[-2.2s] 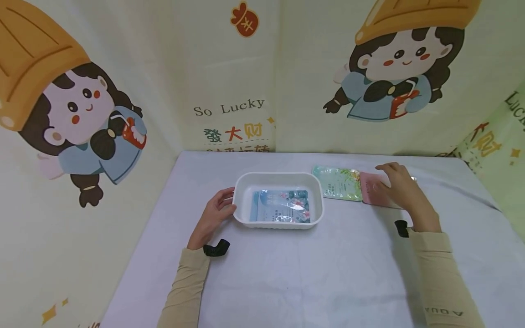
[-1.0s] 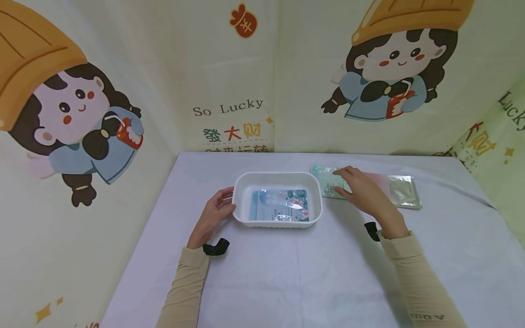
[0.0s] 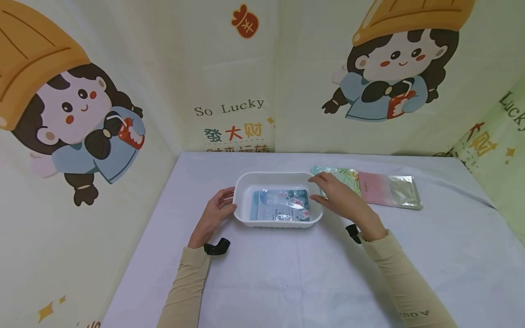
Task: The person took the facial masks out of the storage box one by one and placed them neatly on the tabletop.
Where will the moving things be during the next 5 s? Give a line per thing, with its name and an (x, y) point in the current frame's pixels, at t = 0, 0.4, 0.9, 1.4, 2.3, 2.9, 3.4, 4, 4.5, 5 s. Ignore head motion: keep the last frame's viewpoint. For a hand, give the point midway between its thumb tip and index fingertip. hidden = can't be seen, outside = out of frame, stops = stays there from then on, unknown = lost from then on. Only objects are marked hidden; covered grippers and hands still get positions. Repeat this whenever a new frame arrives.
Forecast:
blue mask packet with pink flowers: (284, 205) (284, 205) (284, 205) (284, 205) (285, 206) (285, 206) (284, 206) (286, 204) (292, 198) (297, 187)
right hand: (311, 191) (302, 192) (293, 195) (291, 198) (292, 201) (291, 203) (292, 199) (296, 192) (305, 186) (313, 176)

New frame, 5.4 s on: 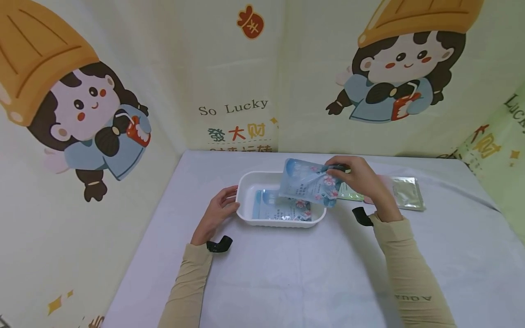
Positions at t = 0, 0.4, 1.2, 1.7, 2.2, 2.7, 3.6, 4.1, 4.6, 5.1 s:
blue mask packet with pink flowers: (311, 182) (320, 183) (339, 184) (353, 183) (360, 186) (359, 196) (351, 213) (348, 218) (344, 221) (343, 222)
right hand: (328, 171) (337, 171) (358, 171) (372, 171) (380, 174) (374, 183) (363, 201) (358, 207) (354, 209) (357, 202)

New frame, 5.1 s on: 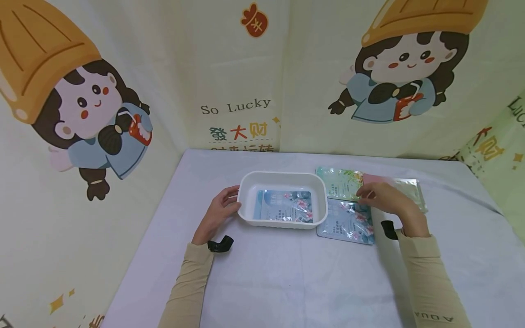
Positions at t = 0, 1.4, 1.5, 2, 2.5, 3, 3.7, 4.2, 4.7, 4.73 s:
right hand: (359, 203) (319, 190) (316, 191) (306, 190) (298, 194) (297, 198) (295, 201) (297, 196) (300, 188) (301, 187)

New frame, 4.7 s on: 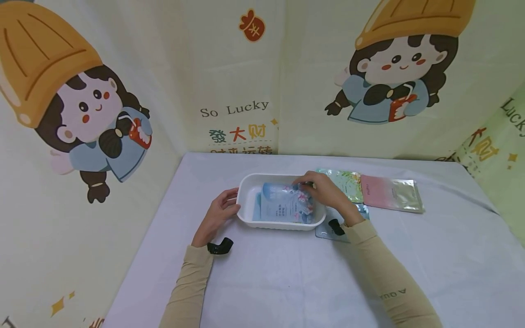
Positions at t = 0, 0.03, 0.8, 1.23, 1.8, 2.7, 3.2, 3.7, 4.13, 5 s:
blue mask packet with pink flowers: (287, 204) (288, 203) (301, 191) (320, 191) (343, 196) (377, 201) (392, 205) (399, 212) (401, 219) (397, 225)
right hand: (298, 188) (298, 187) (319, 176) (338, 177) (363, 181) (399, 186) (414, 189) (417, 195) (415, 204) (407, 212)

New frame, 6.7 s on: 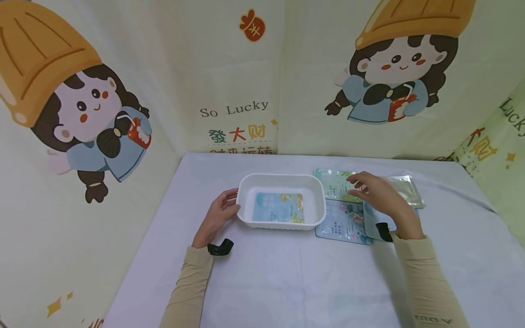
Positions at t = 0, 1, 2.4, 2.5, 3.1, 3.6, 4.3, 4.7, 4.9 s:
right hand: (350, 189) (318, 190) (295, 196) (294, 197) (291, 202) (291, 203) (289, 196) stops

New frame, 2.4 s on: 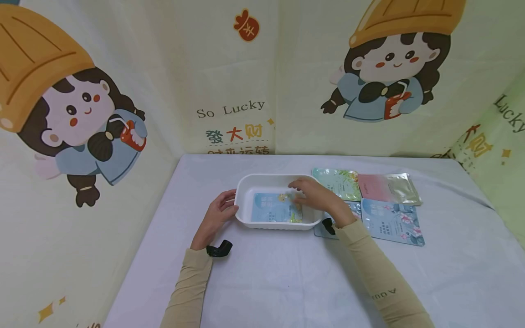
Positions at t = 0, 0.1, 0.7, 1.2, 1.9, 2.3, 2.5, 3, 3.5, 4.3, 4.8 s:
blue mask packet with yellow flowers: (277, 208) (277, 208) (277, 208) (277, 208) (276, 207) (275, 205) (275, 204) (280, 201) (291, 193) (307, 191) (323, 194)
right hand: (291, 195) (291, 196) (288, 201) (288, 202) (286, 195) (285, 192) (286, 191) (292, 185) (305, 178) (326, 175) (343, 178)

